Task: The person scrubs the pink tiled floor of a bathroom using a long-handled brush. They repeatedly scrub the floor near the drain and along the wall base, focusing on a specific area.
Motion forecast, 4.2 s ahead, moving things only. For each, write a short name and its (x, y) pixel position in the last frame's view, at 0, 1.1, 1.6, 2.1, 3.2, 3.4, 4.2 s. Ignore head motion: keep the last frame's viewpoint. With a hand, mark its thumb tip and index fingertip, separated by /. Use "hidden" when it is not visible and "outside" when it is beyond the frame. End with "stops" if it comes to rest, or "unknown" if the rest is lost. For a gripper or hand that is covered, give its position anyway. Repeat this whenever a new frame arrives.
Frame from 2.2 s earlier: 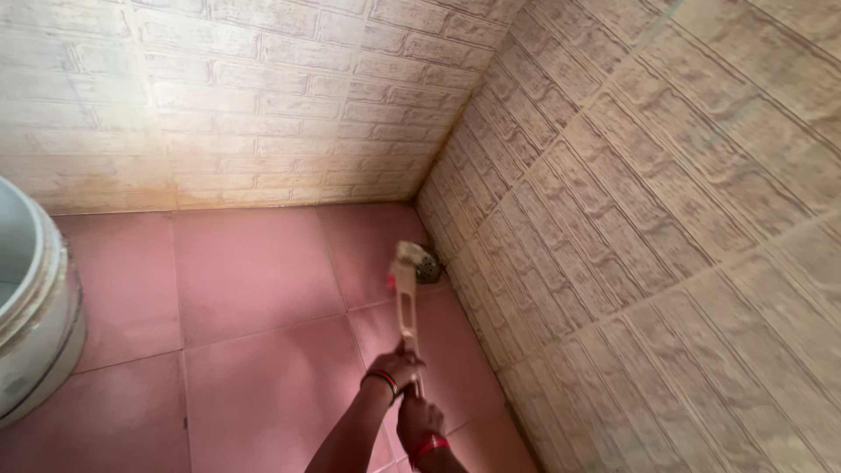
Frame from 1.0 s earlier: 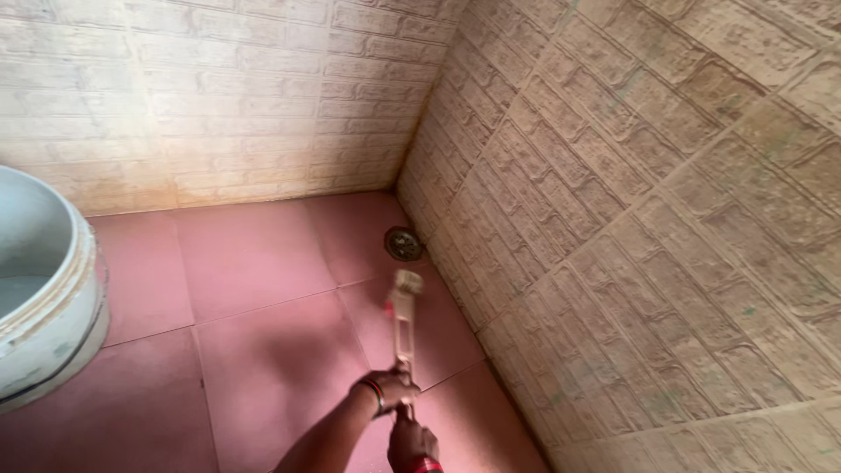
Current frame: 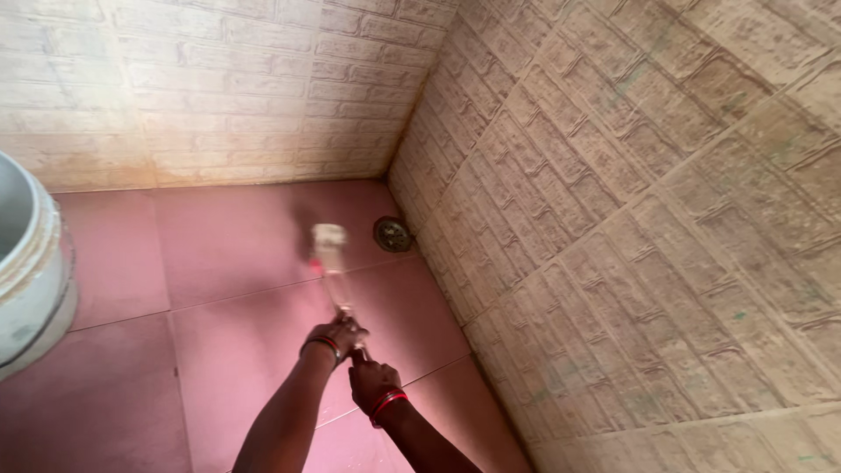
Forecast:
long-handled beige scrub brush: (339, 292) (413, 356) (418, 348) (330, 291) (300, 263) (271, 264) (313, 261)
left hand: (364, 362)/(376, 340) (391, 418)/(411, 412) (405, 405)/(423, 391) (349, 361)/(368, 343) (323, 322)/(337, 307) (303, 325)/(318, 305) (345, 312)/(360, 297)
right hand: (357, 375)/(361, 355) (383, 432)/(391, 407) (387, 412)/(393, 391) (356, 377)/(355, 354) (318, 341)/(318, 325) (310, 345)/(310, 326) (342, 332)/(337, 312)

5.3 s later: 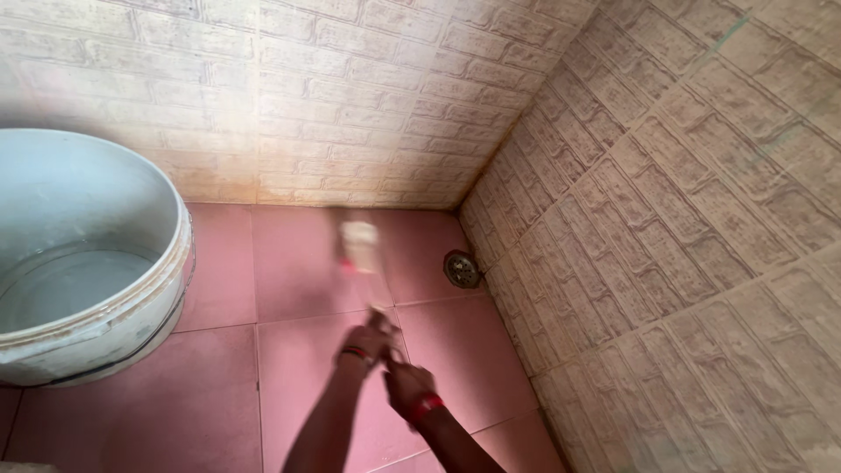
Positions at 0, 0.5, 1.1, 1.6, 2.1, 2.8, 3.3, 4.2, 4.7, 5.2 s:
long-handled beige scrub brush: (372, 290) (413, 326) (396, 310) (310, 286) (359, 296) (342, 302) (423, 338) (330, 294) (408, 321) (398, 323)
left hand: (393, 343)/(401, 333) (404, 379)/(423, 371) (398, 363)/(412, 354) (344, 340)/(347, 328) (385, 357)/(380, 336) (374, 351)/(375, 348) (427, 389)/(434, 382) (386, 346)/(379, 332) (430, 377)/(434, 360) (423, 377)/(421, 361)
right hand: (389, 379)/(386, 351) (395, 409)/(399, 384) (399, 400)/(397, 367) (356, 379)/(347, 351) (376, 396)/(369, 376) (372, 403)/(360, 378) (427, 435)/(426, 396) (379, 386)/(370, 358) (421, 417)/(414, 386) (422, 423)/(414, 389)

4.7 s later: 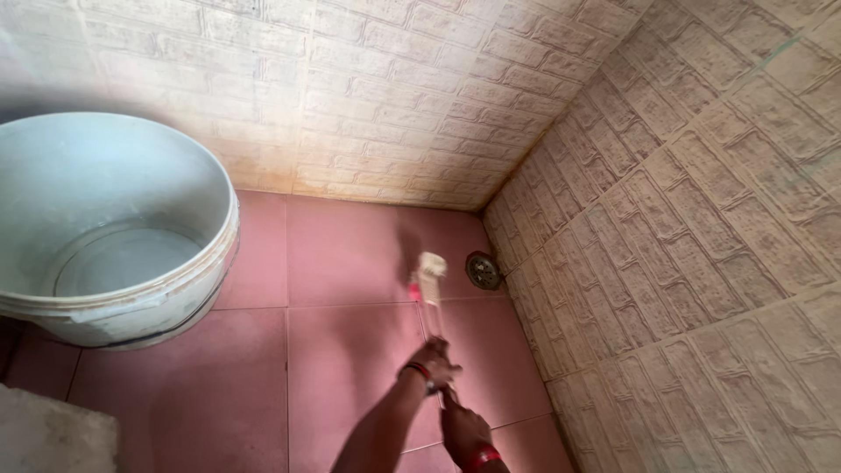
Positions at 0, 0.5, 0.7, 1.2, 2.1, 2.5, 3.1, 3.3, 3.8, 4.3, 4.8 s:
long-handled beige scrub brush: (432, 319) (422, 320) (400, 309) (427, 315) (406, 307) (408, 315) (366, 311) (462, 350) (380, 309) (340, 280) (412, 310)
left hand: (450, 376)/(454, 360) (443, 375)/(442, 360) (422, 363)/(430, 355) (443, 371)/(453, 355) (415, 366)/(428, 351) (428, 378)/(434, 371) (397, 382)/(404, 363) (469, 404)/(476, 394) (413, 366)/(411, 349) (375, 345)/(381, 325) (429, 353)/(430, 340)
right hand: (439, 415)/(434, 383) (441, 421)/(434, 387) (418, 406)/(409, 372) (450, 410)/(444, 375) (428, 401)/(416, 376) (436, 421)/(429, 375) (413, 425)/(401, 383) (466, 451)/(464, 403) (418, 417)/(409, 379) (390, 379)/(376, 349) (419, 399)/(414, 363)

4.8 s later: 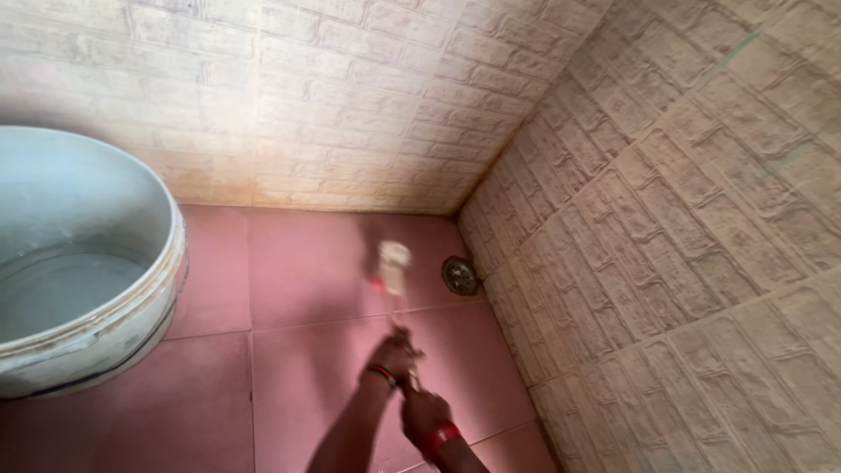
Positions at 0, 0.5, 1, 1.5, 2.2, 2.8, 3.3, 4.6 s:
long-handled beige scrub brush: (397, 311) (379, 289) (268, 268) (440, 331) (465, 366) (429, 371) (351, 405) (373, 452)
left hand: (417, 355)/(418, 341) (408, 341)/(411, 329) (318, 322)/(320, 303) (442, 383)/(446, 369) (471, 426)/(477, 405) (452, 437)/(463, 422) (397, 467)/(403, 437) outside/(429, 471)
right hand: (408, 406)/(401, 369) (397, 387)/(388, 348) (341, 358)/(318, 327) (426, 411)/(421, 381) (447, 461)/(438, 420) outside/(449, 447) outside outside

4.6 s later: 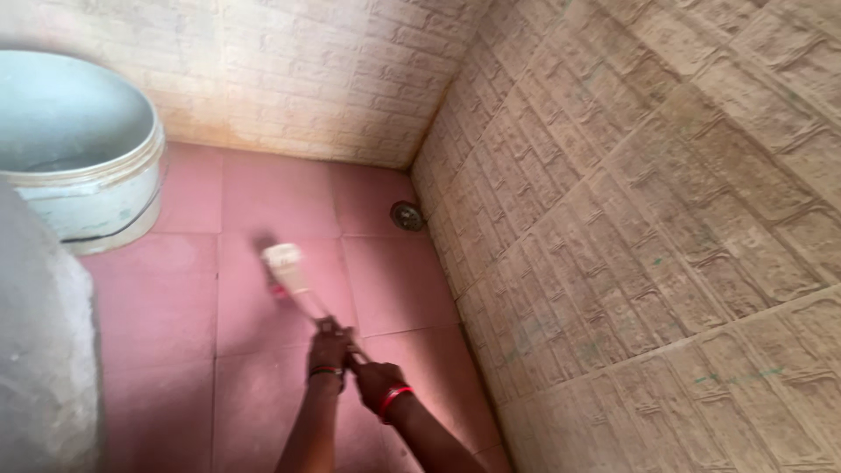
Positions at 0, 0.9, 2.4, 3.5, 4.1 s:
long-handled beige scrub brush: (310, 305) (376, 308) (362, 274) (354, 279) (297, 277)
left hand: (355, 344)/(358, 333) (422, 337)/(415, 332) (407, 307)/(406, 291) (390, 306)/(394, 297) (352, 305)/(353, 305)
right hand: (369, 382)/(350, 358) (431, 334)/(418, 334) (414, 312)/(400, 309) (402, 321)/(389, 317) (368, 322)/(346, 315)

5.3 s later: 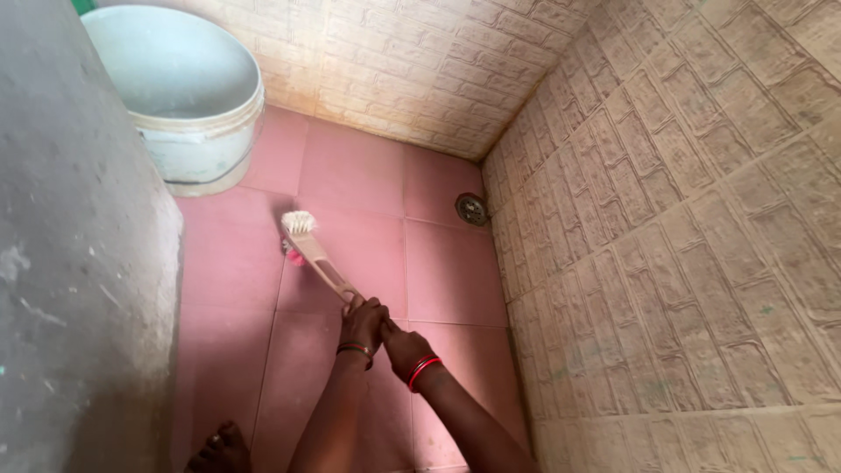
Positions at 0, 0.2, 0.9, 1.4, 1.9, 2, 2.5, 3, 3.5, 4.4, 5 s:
long-handled beige scrub brush: (334, 277) (408, 295) (461, 338) (424, 328) (497, 372) (509, 377) (516, 377) (530, 387) (529, 385) (524, 394) (500, 368)
left hand: (393, 326)/(391, 325) (436, 356)/(436, 354) (480, 380)/(480, 379) (468, 365)/(474, 361) (530, 410)/(531, 407) (547, 415)/(548, 411) (530, 423)/(533, 422) (566, 450)/(574, 446) (558, 451)/(565, 447) (560, 450)/(570, 451) (530, 428)/(533, 424)
right hand: (401, 351)/(388, 328) (430, 379)/(433, 361) (485, 402)/(479, 396) (494, 389)/(476, 379) (564, 429)/(558, 430) (574, 426)/(571, 428) (556, 435)/(547, 425) (589, 463)/(568, 438) outside/(575, 459) (596, 471)/(567, 444) (552, 437)/(543, 432)

